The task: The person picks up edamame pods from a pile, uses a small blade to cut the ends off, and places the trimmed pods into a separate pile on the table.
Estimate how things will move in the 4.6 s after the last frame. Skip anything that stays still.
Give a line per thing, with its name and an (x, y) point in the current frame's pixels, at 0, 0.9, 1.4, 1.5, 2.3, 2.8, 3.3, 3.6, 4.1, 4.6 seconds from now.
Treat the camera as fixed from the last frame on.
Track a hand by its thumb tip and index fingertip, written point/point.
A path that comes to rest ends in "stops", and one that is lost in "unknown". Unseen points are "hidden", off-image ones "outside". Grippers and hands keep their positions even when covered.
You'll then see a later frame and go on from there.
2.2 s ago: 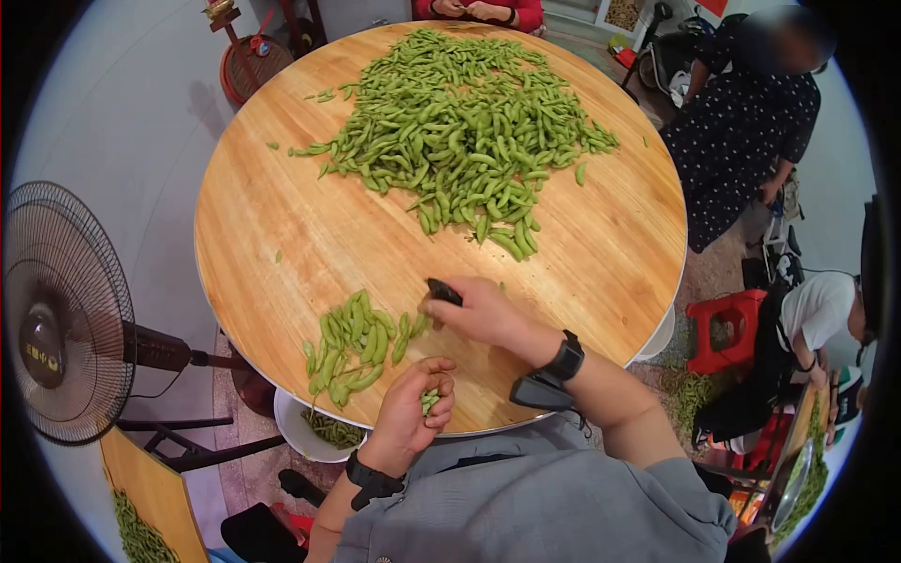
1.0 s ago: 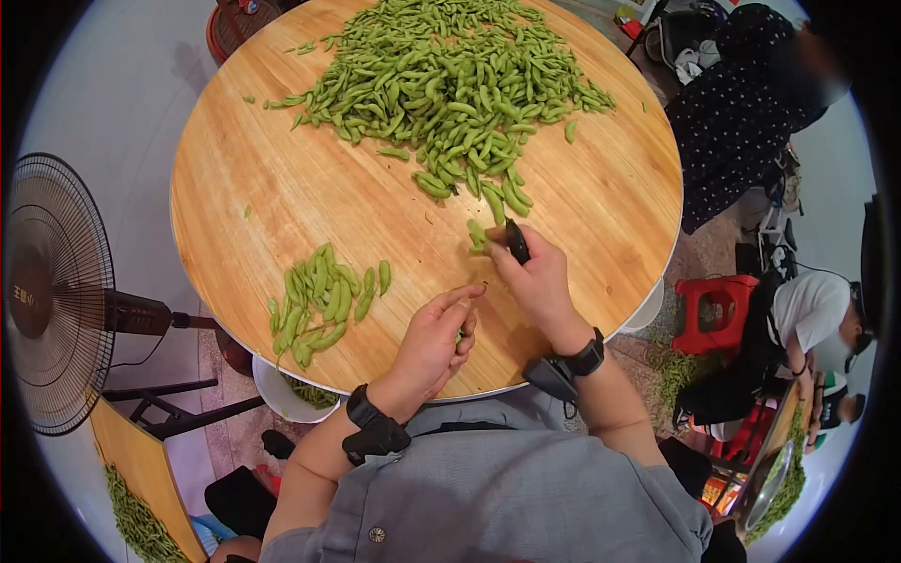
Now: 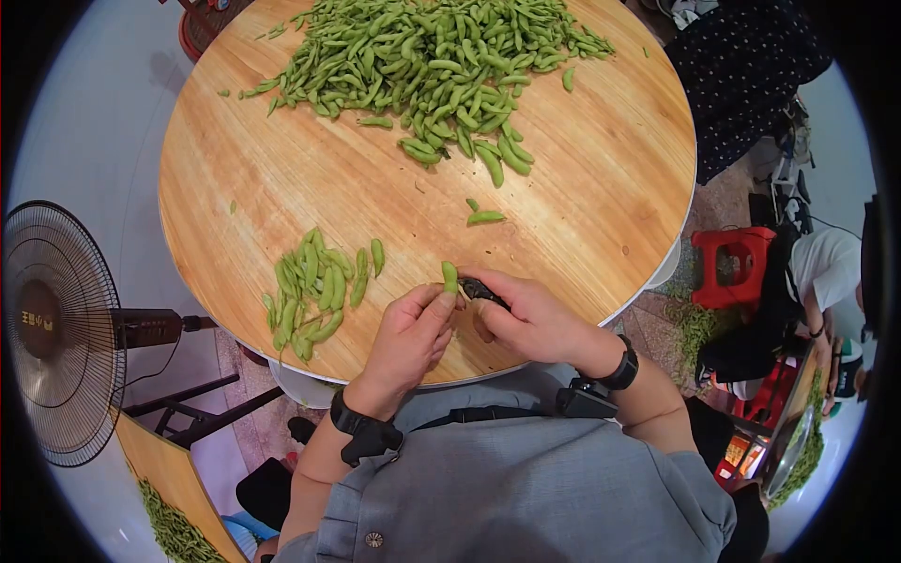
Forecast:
black utility knife: (481, 291) (489, 302) (469, 301) (468, 298) (481, 279) (497, 275) (384, 259) (493, 215) (479, 270) (475, 289)
handful of shelled beans: hidden hidden hidden hidden (433, 317) (431, 308) (406, 350) (419, 340) (424, 329) (426, 337)
green edamame pod: (450, 277) (462, 302) (454, 310) (453, 304) (456, 275) (471, 287) (365, 285) (372, 312) stops
green edamame pod: (486, 217) (486, 217) (486, 217) (486, 217) (486, 217) (486, 217) (486, 217) (484, 220) (441, 265) (448, 275)
left hand: (449, 295)/(462, 303) (460, 311)/(467, 324) (444, 292)/(451, 291) (439, 291)/(448, 284) (430, 298)/(450, 286) (465, 305)/(464, 299) (411, 317)/(423, 324) (424, 295)/(441, 300) (431, 284)/(444, 295) (447, 296)/(450, 307)
right hand: (481, 307)/(459, 276) (494, 324)/(457, 299) (467, 313)/(436, 283) (464, 310)/(438, 284) (468, 293)/(481, 281) (479, 294)/(486, 286) (376, 279)/(387, 254) (483, 226)/(498, 213) (469, 285)/(456, 267) (473, 303)/(452, 279)

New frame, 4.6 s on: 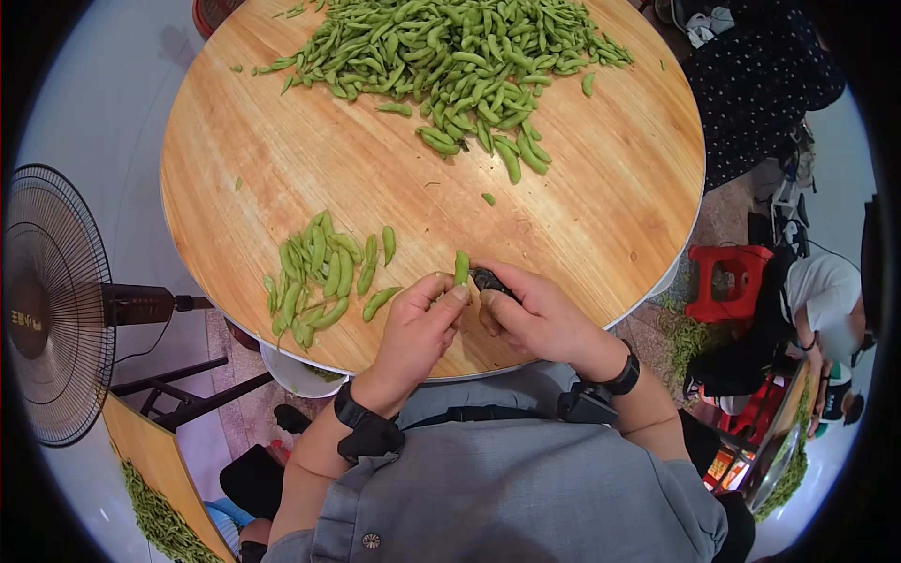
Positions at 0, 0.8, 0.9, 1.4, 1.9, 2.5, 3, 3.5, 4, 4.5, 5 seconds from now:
black utility knife: (491, 283) (502, 256) (501, 255) (489, 263) (503, 247) (517, 207) (527, 169) (521, 271) (488, 295) (481, 280) (479, 291)
handful of shelled beans: (440, 330) (444, 345) (445, 347) (440, 330) (436, 315) (387, 419) hidden hidden hidden hidden hidden
green edamame pod: (462, 267) (471, 290) (473, 298) (469, 315) (469, 282) hidden hidden hidden hidden hidden hidden
green edamame pod: hidden hidden hidden hidden (508, 162) (508, 162) (510, 160) (468, 293) (452, 284) (450, 265) (455, 281)
left hand: (462, 289)/(464, 300) (458, 303)/(471, 327) (465, 306)/(474, 328) (461, 289)/(466, 306) (438, 280)/(454, 290) (400, 391)/(407, 410) (400, 327)/(415, 323) (408, 378)/(423, 412) (443, 298)/(457, 305) (447, 288)/(451, 291) (446, 301)/(447, 303)
right hand: (489, 297)/(468, 272) (482, 270)/(485, 277) (481, 272)/(493, 280) (473, 283)/(475, 290) (480, 260)/(486, 265) (499, 218)/(501, 216) (519, 180)/(538, 178) (501, 294)/(509, 275) (487, 313)/(463, 288) (478, 293)/(456, 258) (484, 297)/(450, 276)

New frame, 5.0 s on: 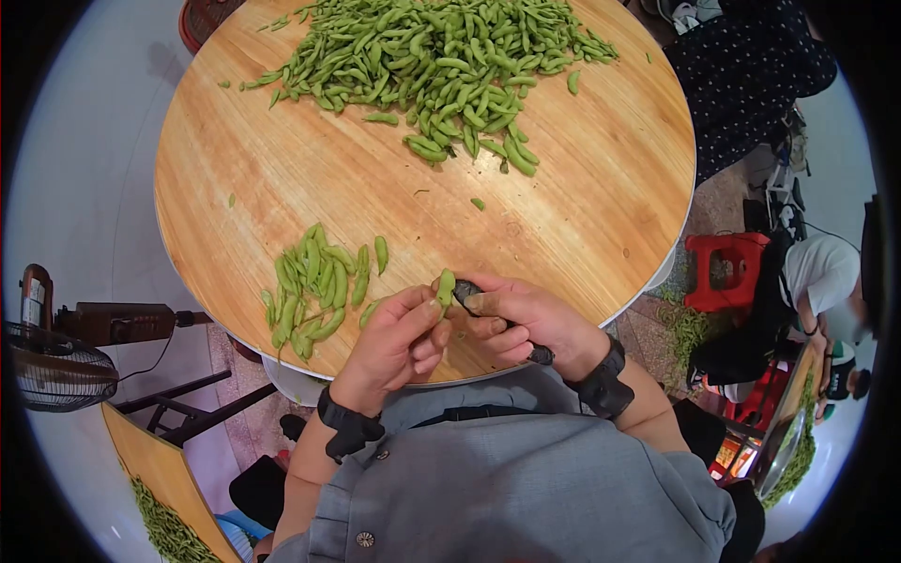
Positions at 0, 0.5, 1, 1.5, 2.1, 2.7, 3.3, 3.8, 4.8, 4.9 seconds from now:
black utility knife: (470, 297) (487, 305) (506, 269) (465, 267) (480, 261) (484, 260) (447, 265) (414, 240) (501, 230) (502, 249)
green edamame pod: (446, 289) (456, 297) (459, 295) (448, 296) (457, 292) (446, 280) (428, 298) hidden hidden hidden
green edamame pod: hidden hidden hidden hidden hidden hidden hidden hidden (475, 259) (473, 282)
handful of shelled beans: hidden hidden hidden hidden hidden (403, 299) hidden hidden (437, 313) (446, 316)
left hand: (438, 309)/(439, 310) (448, 305)/(461, 322) (448, 296)/(468, 304) (429, 274)/(458, 291) (455, 289)/(471, 296) (428, 282)/(439, 293) (419, 297)/(423, 313) (423, 336)/(424, 358) (438, 292)/(453, 294) (449, 278)/(472, 290)
right hand: (476, 303)/(441, 283) (487, 316)/(454, 307) (493, 285)/(478, 282) (452, 278)/(468, 278) (459, 274)/(472, 280) (458, 280)/(470, 272) (430, 278)/(441, 286) (398, 253)/(422, 248) (484, 252)/(479, 250) (483, 269)/(471, 267)

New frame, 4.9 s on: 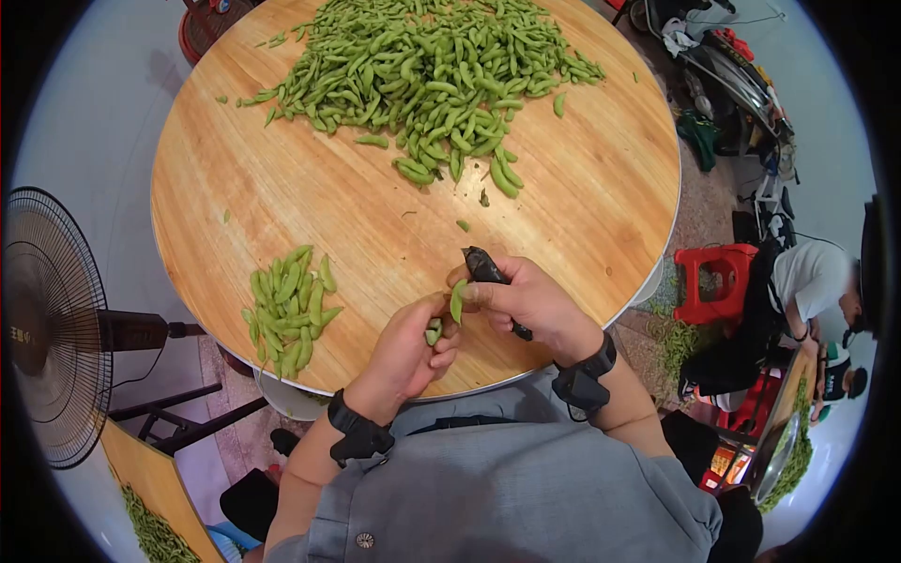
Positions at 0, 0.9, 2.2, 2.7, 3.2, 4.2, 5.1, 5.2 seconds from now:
black utility knife: (484, 269) (481, 308) (487, 293) (496, 264) (460, 292) (491, 192) (477, 304) (479, 306)
green edamame pod: (458, 300) (448, 300) (463, 332) (467, 288) (430, 302) (372, 271) stops
handful of shelled beans: (432, 332) hidden hidden (436, 312) (412, 321) (363, 338) hidden hidden
left hand: (436, 296)/(457, 307) (452, 311)/(459, 312) (459, 307)/(468, 328) (429, 296)/(443, 280) (416, 297)/(432, 279) (352, 297)/(369, 296) (437, 302)/(455, 310) (441, 304)/(457, 313)
right hand: (466, 288)/(456, 286) (481, 319)/(454, 287) (477, 315)/(479, 323) (479, 277)/(481, 284) (443, 307)/(444, 297) (486, 205)/(496, 197) (476, 318)/(452, 288) (477, 320)/(454, 287)

